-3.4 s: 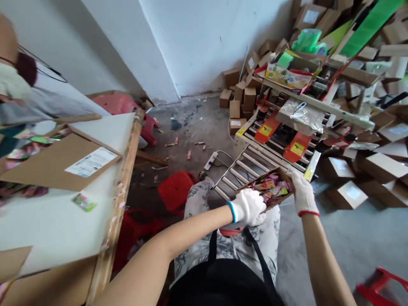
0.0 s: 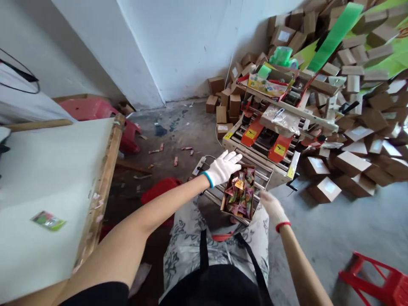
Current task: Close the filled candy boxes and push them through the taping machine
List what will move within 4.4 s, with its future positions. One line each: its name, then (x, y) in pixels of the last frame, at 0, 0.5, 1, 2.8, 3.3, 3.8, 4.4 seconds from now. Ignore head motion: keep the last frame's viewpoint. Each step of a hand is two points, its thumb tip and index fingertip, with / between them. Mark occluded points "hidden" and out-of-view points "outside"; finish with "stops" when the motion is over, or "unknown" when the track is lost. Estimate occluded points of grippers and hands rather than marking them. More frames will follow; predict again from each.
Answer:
cardboard candy box: outside outside outside outside (87, 249) (251, 189) (247, 192)
left hand: (234, 173)/(241, 169) (245, 198)/(245, 183) (239, 201)/(245, 187) outside outside (242, 215)/(239, 212) (249, 194)/(250, 190)

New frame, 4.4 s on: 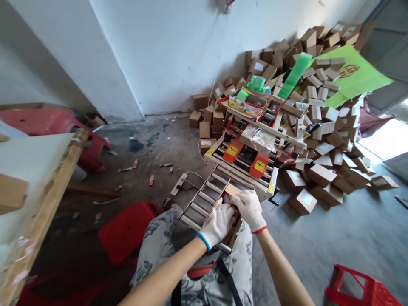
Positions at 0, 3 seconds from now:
cardboard candy box: (11, 192) (205, 214)
left hand: (231, 217)/(233, 212) (196, 246)/(191, 238)
right hand: (232, 194)/(235, 205) (217, 217)/(209, 222)

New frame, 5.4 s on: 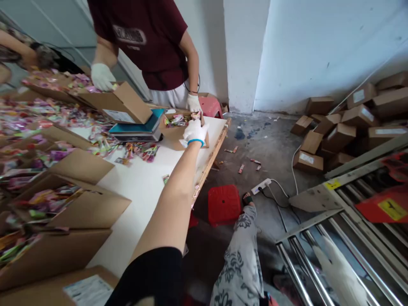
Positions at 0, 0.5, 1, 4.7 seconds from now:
cardboard candy box: (186, 132) (236, 176) outside hidden
cardboard candy box: (120, 104) (120, 104) hidden outside

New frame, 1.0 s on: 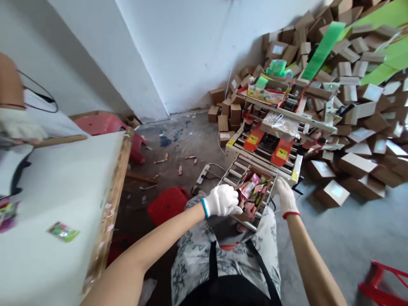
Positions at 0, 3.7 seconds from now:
left hand: (242, 215)/(231, 207) (267, 216)/(264, 212)

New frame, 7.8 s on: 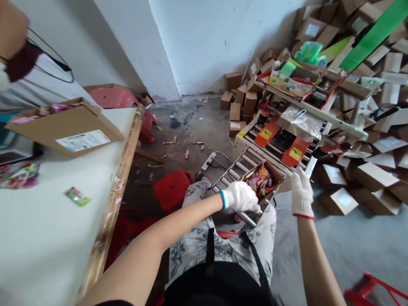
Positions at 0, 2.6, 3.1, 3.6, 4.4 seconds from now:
cardboard candy box: (69, 129) (66, 143) (185, 183) (253, 186) (244, 184)
left hand: (256, 209)/(250, 205) (66, 126)/(62, 139) (175, 208)/(164, 213) (239, 201)/(233, 198) (232, 182)/(233, 170)
right hand: (291, 175)/(283, 172) (231, 187)/(232, 184) unknown

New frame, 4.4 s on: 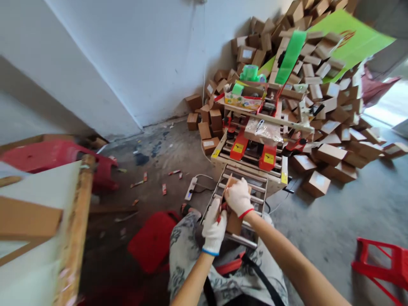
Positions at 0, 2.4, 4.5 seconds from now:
cardboard candy box: (27, 221) (248, 215) (246, 206)
left hand: (219, 212)/(216, 198) (236, 246)/(227, 239) (241, 211)/(242, 197)
right hand: (227, 190)/(229, 198) (256, 215)/(252, 211) (235, 236)/(244, 208)

